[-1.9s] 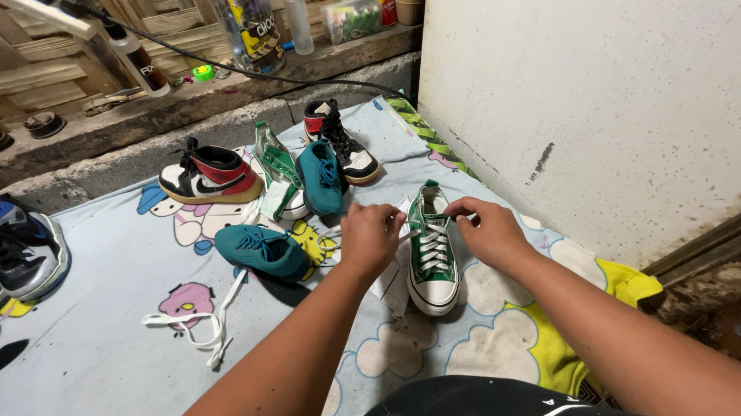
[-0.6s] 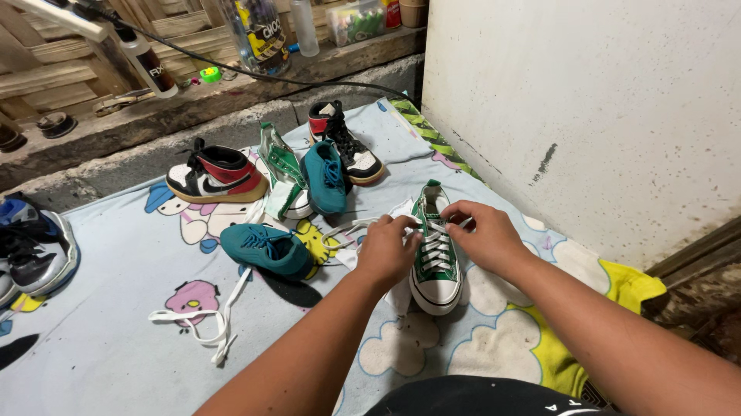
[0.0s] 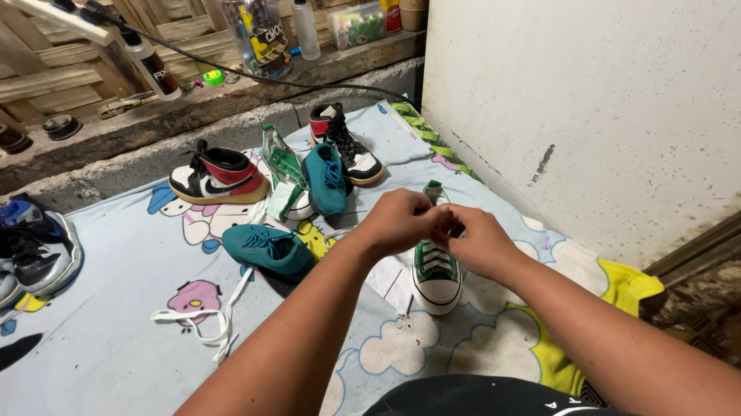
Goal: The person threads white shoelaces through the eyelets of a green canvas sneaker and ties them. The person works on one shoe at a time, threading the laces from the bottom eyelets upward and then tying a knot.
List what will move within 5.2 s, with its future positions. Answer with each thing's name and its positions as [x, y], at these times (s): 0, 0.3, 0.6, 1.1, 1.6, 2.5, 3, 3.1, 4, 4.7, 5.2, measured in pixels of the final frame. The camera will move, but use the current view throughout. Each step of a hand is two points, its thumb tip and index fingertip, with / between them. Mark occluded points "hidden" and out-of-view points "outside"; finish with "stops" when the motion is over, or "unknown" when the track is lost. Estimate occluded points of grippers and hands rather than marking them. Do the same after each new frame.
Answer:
white shoelace: [435, 246] [433, 224] [435, 224] [434, 231] [430, 237] [435, 243] [437, 242] [438, 242] [445, 239] stops
left hand: [445, 211]/[429, 225] [409, 197]/[399, 225] [365, 184]/[357, 211] [337, 167]/[335, 179] [356, 169]/[360, 155] [431, 224]/[427, 233] [436, 230]/[432, 236] [434, 229]/[428, 236] [437, 235]/[433, 232] [441, 225]/[440, 226] [439, 224]/[435, 225]
right hand: [432, 236]/[432, 227] [451, 200]/[447, 202] [468, 201]/[464, 211] [451, 226]/[450, 238] [440, 254]/[443, 263] [440, 219]/[436, 225] [444, 226]/[439, 226] [445, 227]/[441, 226] [453, 223]/[456, 230] stops

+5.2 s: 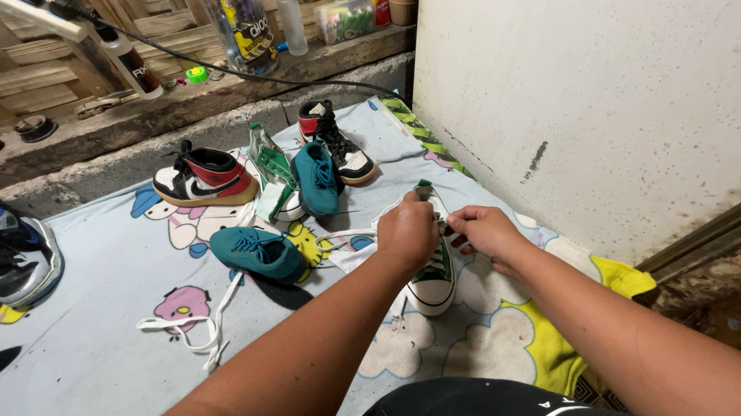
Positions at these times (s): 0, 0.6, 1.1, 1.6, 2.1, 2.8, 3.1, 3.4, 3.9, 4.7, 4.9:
green canvas sneaker: [435, 260] [436, 258] [429, 252] [429, 252] [429, 252] [429, 252] [429, 252] [429, 252] [429, 245] [419, 243] [421, 255]
white shoelace: [442, 239] [445, 231] [430, 236] [432, 238] [432, 237] [429, 237] [429, 237] [429, 240] [429, 240] [418, 239] [426, 247]
left hand: [432, 222]/[428, 224] [436, 214]/[435, 212] [400, 232]/[396, 230] [403, 221]/[401, 224] [402, 221]/[398, 224] [409, 224]/[403, 226] [402, 225]/[397, 225] [407, 225]/[398, 217] [455, 283]/[390, 226] [400, 289]/[394, 226] [410, 281]/[384, 244]
right hand: [449, 219]/[444, 227] [456, 221]/[449, 223] [505, 240]/[501, 239] [466, 231]/[466, 219] [471, 223]/[472, 226] [450, 224]/[452, 219] [468, 221]/[470, 221] [456, 212]/[452, 203] [429, 227]/[431, 219] [453, 218]/[452, 222] [449, 224]/[450, 233]

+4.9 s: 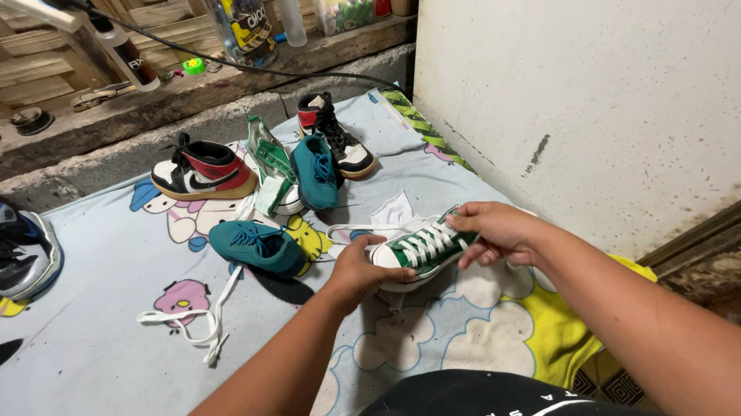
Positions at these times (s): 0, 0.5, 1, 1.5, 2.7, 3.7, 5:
green canvas sneaker: [421, 252] [415, 253] [436, 282] [433, 278] [434, 280] [434, 280] [442, 282]
white shoelace: [426, 244] [425, 247] [439, 269] [436, 262] [437, 270] stops
left hand: [411, 278]/[384, 241] [400, 281]/[384, 240] [413, 279]/[385, 258] [420, 253]/[411, 249] [398, 319]/[383, 311] [405, 235]/[402, 230] [427, 233]/[420, 245]
right hand: [450, 220]/[451, 229] [451, 227]/[456, 234] [440, 236]/[439, 238] [452, 252]/[459, 248] [487, 327]/[481, 329] [446, 238]/[449, 227] [437, 232]/[442, 231]

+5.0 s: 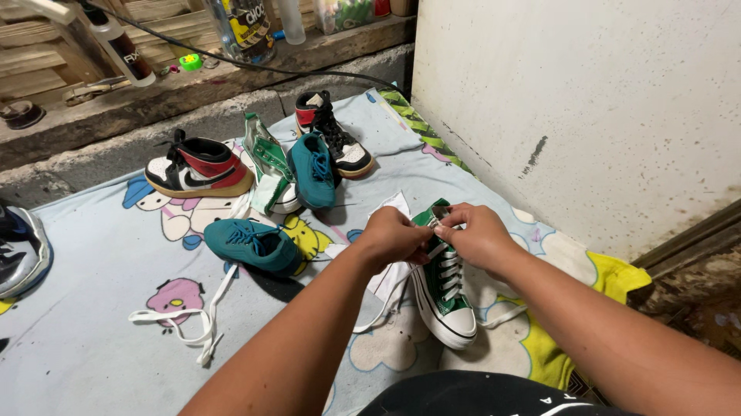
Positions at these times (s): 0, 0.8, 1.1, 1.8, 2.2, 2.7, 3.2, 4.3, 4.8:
white shoelace: [448, 270] [448, 270] [448, 270] [448, 270] [439, 262] [442, 259] [439, 259] stops
left hand: [429, 232]/[421, 243] [410, 232]/[401, 226] [415, 231]/[409, 225] [424, 238]/[413, 238] [413, 241]/[408, 225] [438, 236]/[436, 233] [430, 232]/[425, 232] [421, 240]/[422, 222] [420, 238]/[421, 231]
right hand: [438, 231]/[443, 230] [414, 232]/[422, 242] [423, 226]/[427, 229] [433, 217]/[441, 212] [444, 243]/[443, 235] [460, 255]/[446, 227] [449, 253]/[447, 230] [436, 241]/[437, 236] [451, 244]/[444, 230]

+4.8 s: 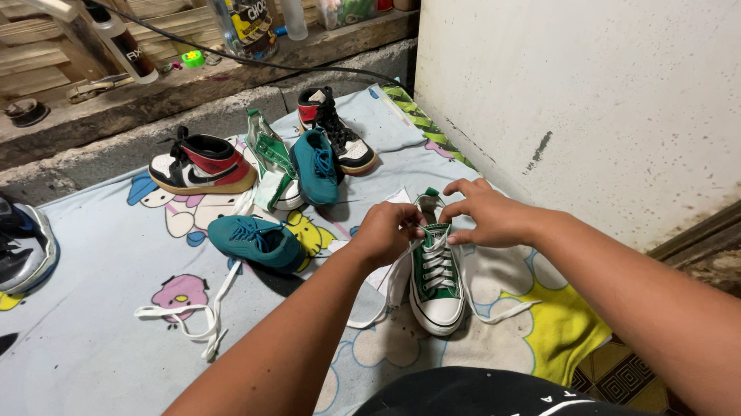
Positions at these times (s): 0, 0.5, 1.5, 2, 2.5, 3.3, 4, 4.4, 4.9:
green canvas sneaker: [437, 269] [437, 267] [442, 244] [430, 238] [422, 251] [418, 247] [417, 239] [415, 238] [414, 249]
white shoelace: [437, 255] [440, 258] [450, 233] [438, 224] [418, 248] [424, 249] [425, 249] [421, 264] [425, 260]
left hand: [420, 235]/[421, 228] [392, 222]/[394, 218] [403, 207]/[402, 209] [411, 204]/[414, 218] [415, 220]/[403, 224] [423, 223]/[396, 219] [429, 212]/[380, 212] [427, 212]/[393, 208] [416, 223]/[402, 221]
right hand: [451, 241]/[444, 228] [446, 216]/[436, 200] [435, 233]/[435, 219] [443, 225]/[466, 186] [420, 232]/[424, 211] [443, 209]/[452, 208] [435, 199]/[447, 199] [435, 211]/[446, 220] [443, 204]/[460, 220]

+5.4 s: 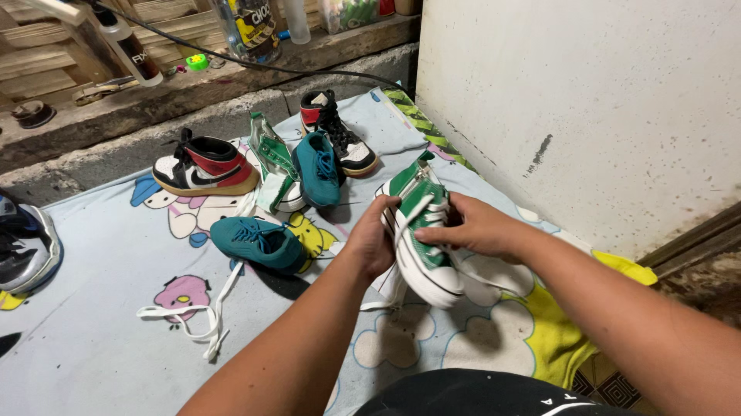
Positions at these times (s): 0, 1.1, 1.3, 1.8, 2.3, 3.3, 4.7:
green canvas sneaker: [419, 231] [429, 243] [429, 243] [429, 247] [430, 246] stops
white shoelace: [431, 218] [430, 226] [430, 227] [429, 230] [429, 229] [431, 226] [435, 241]
left hand: [396, 199]/[415, 201] [379, 200]/[374, 204] [363, 224]/[356, 230] [427, 215]/[420, 207] [427, 214]/[422, 207] [430, 207]/[432, 204] [417, 283]/[420, 306]
right hand: [419, 235]/[420, 217] [466, 213]/[463, 219] [477, 195]/[479, 208] [439, 216]/[433, 205] [437, 216]/[433, 199] [447, 209]/[439, 199] [446, 275]/[436, 286]

